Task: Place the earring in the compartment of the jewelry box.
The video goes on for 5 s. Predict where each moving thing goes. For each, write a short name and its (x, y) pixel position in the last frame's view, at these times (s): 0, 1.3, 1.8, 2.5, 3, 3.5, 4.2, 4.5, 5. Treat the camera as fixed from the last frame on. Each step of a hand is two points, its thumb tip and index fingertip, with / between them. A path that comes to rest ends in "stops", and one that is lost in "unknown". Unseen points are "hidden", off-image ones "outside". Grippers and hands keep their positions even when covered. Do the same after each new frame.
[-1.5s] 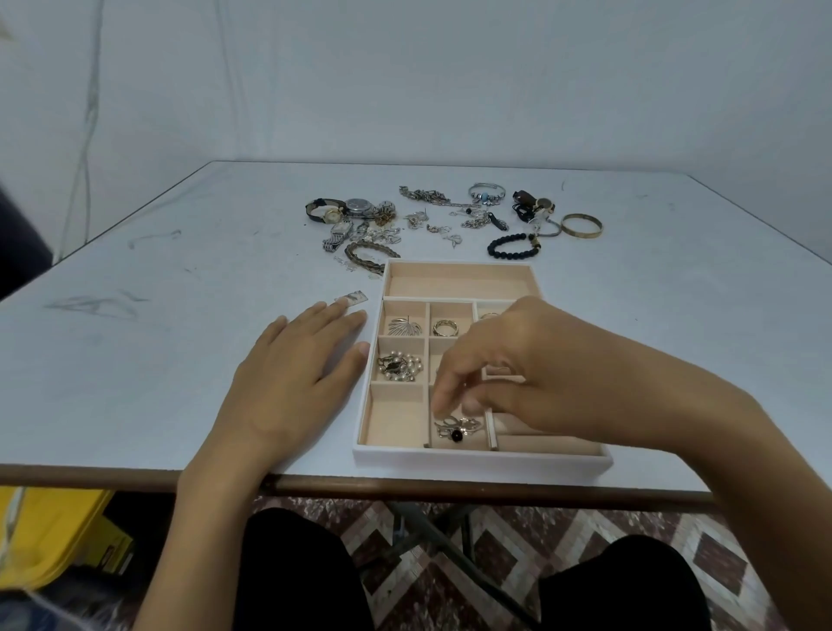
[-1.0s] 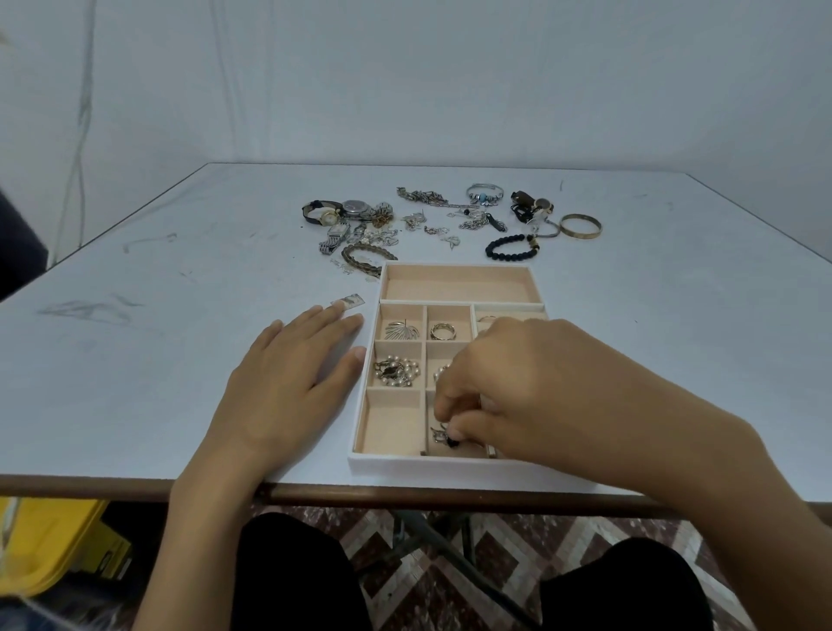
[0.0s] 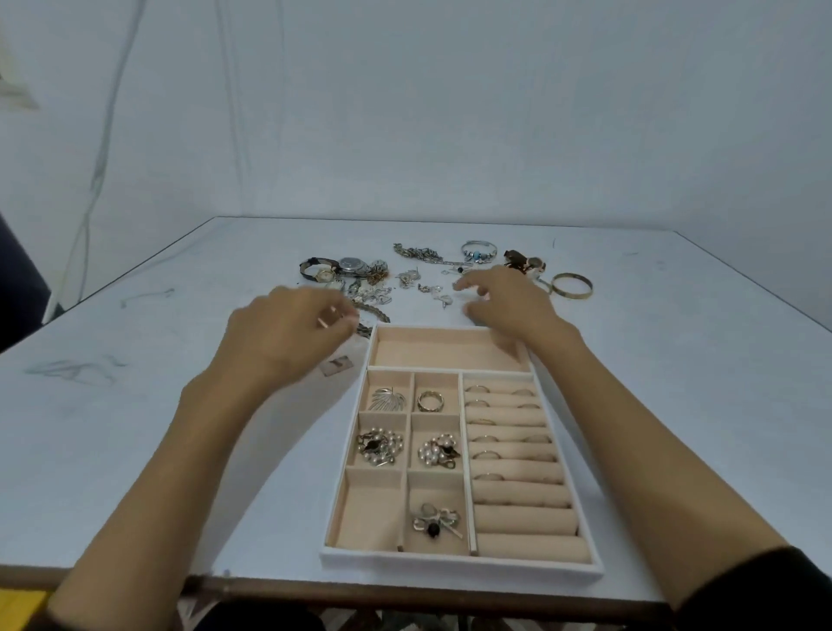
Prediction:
ornate dangling earring with gold top: hidden (419, 286) (411, 271) (381, 404) (371, 499) (368, 513) stops
large rhinestone heart earring: (443, 301) hidden (467, 283) (452, 291) (445, 369) (440, 404) (391, 486) (368, 524) (361, 524)
left hand: (358, 312)/(361, 313) (412, 259)/(423, 259) (403, 232)/(419, 229) (357, 379)/(367, 365) (367, 485)/(376, 472) (373, 495)/(390, 488) (299, 431)/(330, 407) (326, 459)/(328, 376) (320, 452)/(328, 375)
right hand: (469, 303)/(454, 285) (479, 298)/(467, 299) (476, 278)/(471, 277) (454, 272)/(441, 260) (451, 354)/(429, 331) (452, 393)/(430, 368) (406, 467)/(380, 464) (367, 500)/(330, 519) (370, 484)/(343, 493)

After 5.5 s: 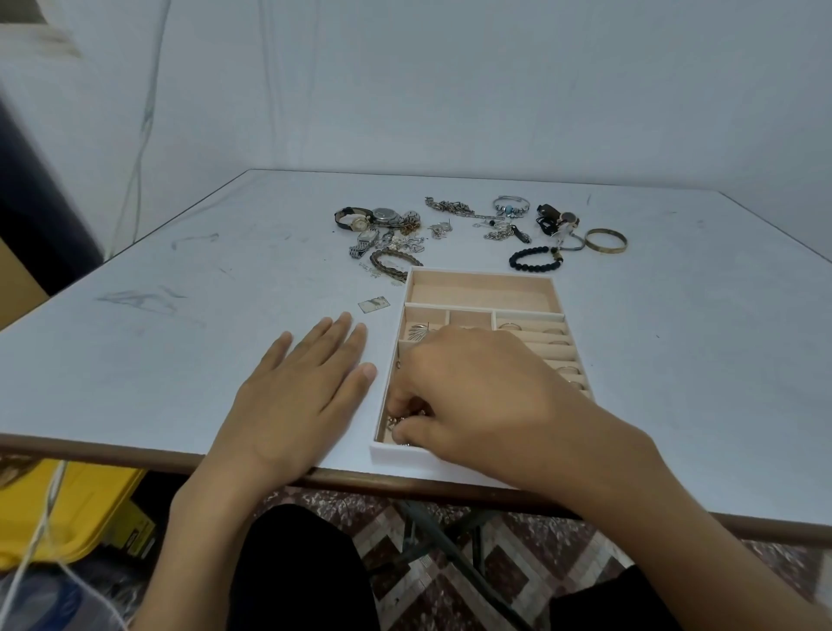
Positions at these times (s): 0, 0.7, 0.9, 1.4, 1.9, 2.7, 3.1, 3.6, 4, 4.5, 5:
pearl hoop earring: hidden hidden hidden hidden (393, 216) (400, 207) (402, 210) (403, 205) (408, 208) (417, 230) (423, 262)
silver double heart earring: hidden hidden hidden hidden hidden hidden hidden (441, 230) (463, 257) (469, 293) (466, 330)
left hand: (361, 368)/(369, 308) (374, 354)/(376, 318) (385, 272)/(386, 266) (391, 233)/(379, 245) (387, 196)/(382, 205) (389, 190)/(388, 186) (392, 193)/(390, 190) (394, 187)/(394, 182) (398, 193)/(402, 183) (410, 218)/(417, 209) (417, 250)/(428, 233)
right hand: (382, 409)/(381, 406) (469, 280)/(463, 263) (473, 285)/(474, 270) (471, 288)/(470, 282) (444, 241)/(438, 249) (424, 244)/(423, 245) (414, 262)/(439, 243) (440, 231)/(438, 226) (467, 255)/(463, 254) (469, 293)/(463, 283) (465, 319)/(455, 315)

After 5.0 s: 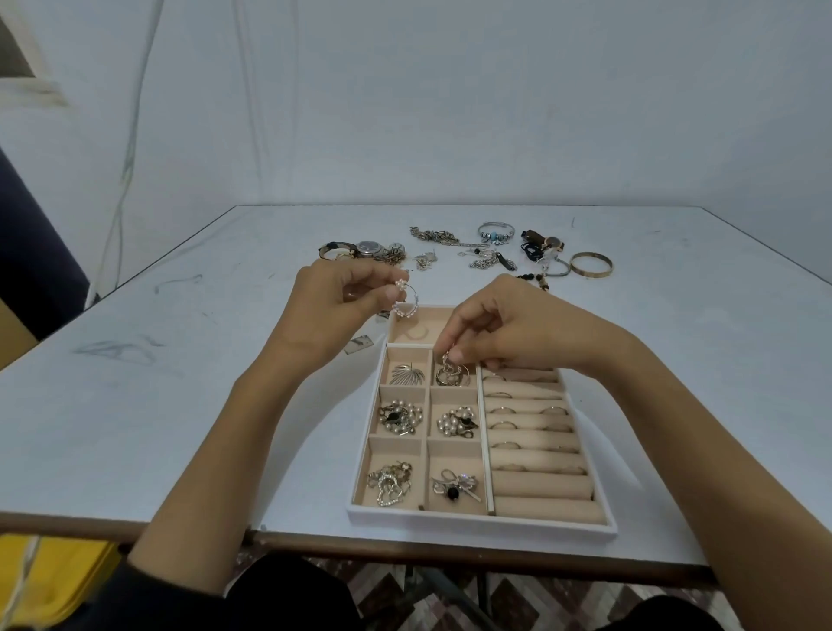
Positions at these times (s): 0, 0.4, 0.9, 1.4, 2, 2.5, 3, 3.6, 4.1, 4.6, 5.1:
pearl hoop earring: (404, 301) (405, 307) (405, 311) (407, 315) (416, 348) (411, 367) (408, 374) stops
left hand: (397, 290)/(407, 272) (398, 298)/(408, 281) (398, 299)/(408, 284) (400, 304)/(409, 292) (411, 336)/(425, 330) (421, 368)/(422, 353) (410, 336)/(412, 333) (361, 269)/(363, 270) (363, 275)/(382, 276) (353, 270)/(369, 267) (363, 253)/(370, 250)
right hand: (448, 359)/(438, 355) (448, 357)/(441, 355) (446, 360)/(437, 356) (446, 375)/(459, 369) (444, 373)/(464, 372) (450, 374)/(460, 375) (451, 367)/(461, 372) (468, 316)/(457, 310) (465, 288)/(457, 293) (410, 270)/(400, 263) (411, 268)/(410, 274)

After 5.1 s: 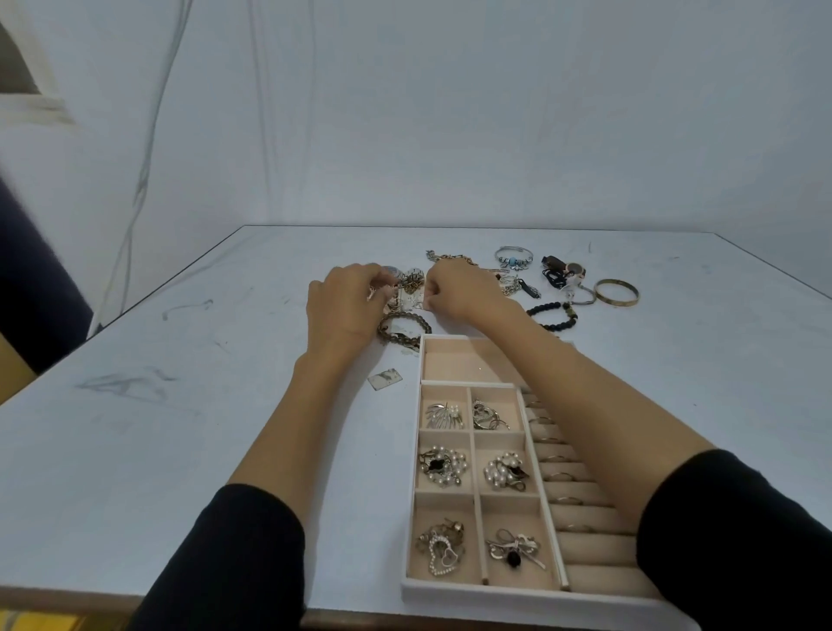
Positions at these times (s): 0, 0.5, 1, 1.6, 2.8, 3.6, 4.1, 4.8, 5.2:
long silver drop earring: (394, 294) (396, 259) (400, 259) (391, 246) (397, 233) (408, 219) (426, 240) (466, 407) (461, 470)
small silver heart drop earring: hidden (428, 313) (430, 315) (440, 307) (505, 539) (520, 545) stops
left hand: (387, 281)/(394, 277) (380, 246)/(387, 245) (383, 248)/(393, 245) (382, 234)/(386, 231) (383, 232)/(399, 242) (402, 232)/(418, 233) (422, 264)/(435, 257) (461, 447)/(467, 424) (473, 500)/(478, 475)
right hand: (433, 295)/(431, 301) (449, 305)/(447, 301) (433, 313)/(430, 312) (451, 309)/(449, 311) (503, 527)/(493, 531) (638, 435)/(599, 381) (638, 445)/(619, 387) (631, 442)/(610, 390) (629, 442)/(612, 390)

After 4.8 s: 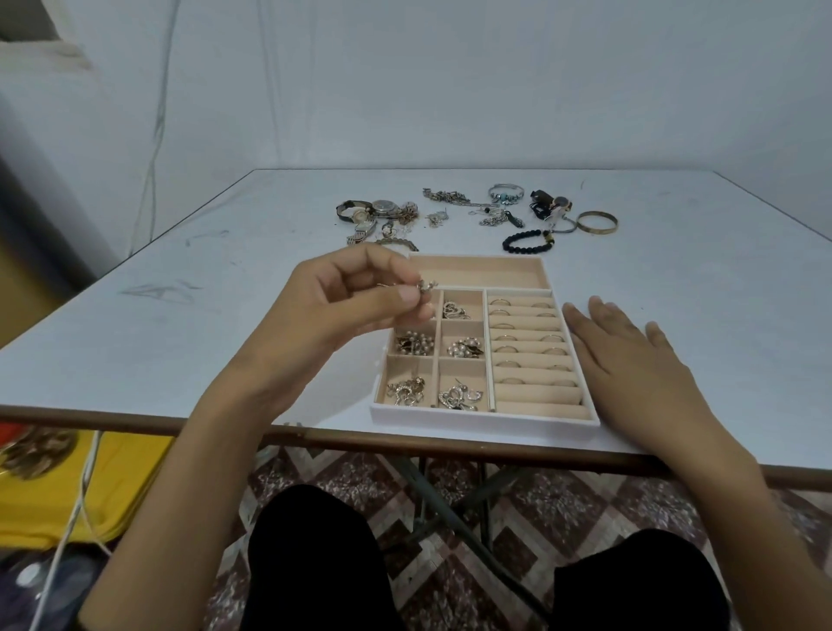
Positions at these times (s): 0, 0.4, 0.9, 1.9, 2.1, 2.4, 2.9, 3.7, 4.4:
long silver drop earring: (425, 286) (424, 342) (418, 381) stops
pearl hoop earring: hidden hidden hidden hidden hidden hidden (390, 211) (379, 178) (373, 175)
left hand: (410, 301)/(416, 285) (425, 349)/(430, 332) (426, 390)/(428, 377) (371, 219)/(379, 216) (375, 218)/(387, 216) (374, 220)/(391, 225) (376, 200)/(385, 201) (368, 164)/(374, 163) (362, 161)/(367, 158)
right hand: (572, 329)/(565, 293) (571, 329)/(566, 294) (572, 329)/(567, 294) (573, 326)/(563, 291) (574, 327)/(565, 290) (579, 319)/(565, 289) (563, 308)/(551, 299) (401, 220)/(379, 219) (411, 239)/(409, 232)

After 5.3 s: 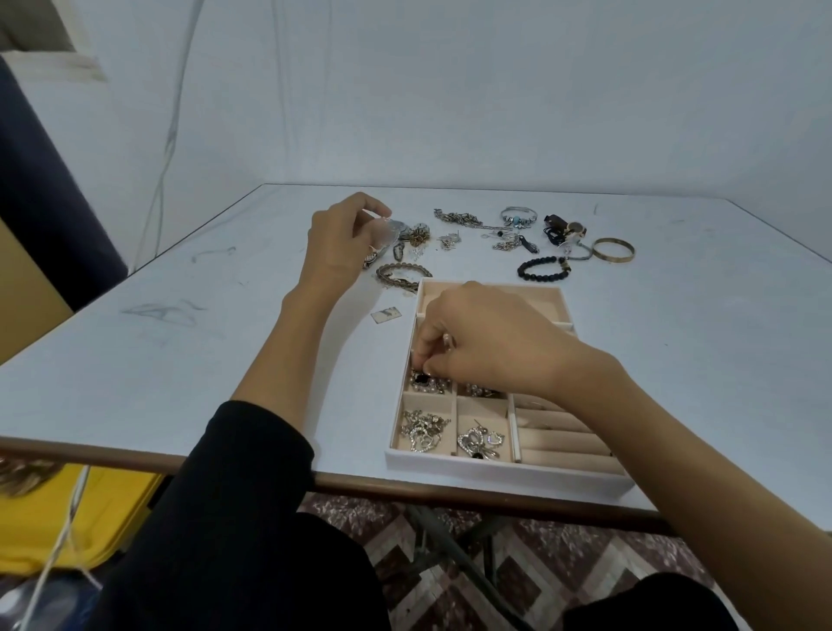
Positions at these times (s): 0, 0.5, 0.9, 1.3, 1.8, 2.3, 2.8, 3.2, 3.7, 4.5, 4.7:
pearl hoop earring: (387, 232) (396, 233) (424, 255) (476, 323) (491, 335) (489, 345) stops
left hand: (375, 223)/(387, 218) (378, 227)/(390, 220) (408, 250)/(425, 240) (468, 309)/(480, 306) (489, 328)/(504, 323) (487, 334)/(503, 331) (472, 258)/(482, 254) (433, 250)/(450, 246) (429, 245)/(438, 239) (439, 215)/(433, 220) (433, 201)/(432, 208)
right hand: (435, 355)/(412, 364) (579, 317)/(566, 277) (595, 367)/(581, 328) (595, 365)/(580, 326) (595, 364)/(580, 325) (595, 364)/(581, 323) (596, 364)/(581, 324) (607, 361)/(577, 323) (569, 306)/(567, 322) (501, 244)/(502, 249) (495, 235)/(487, 240)

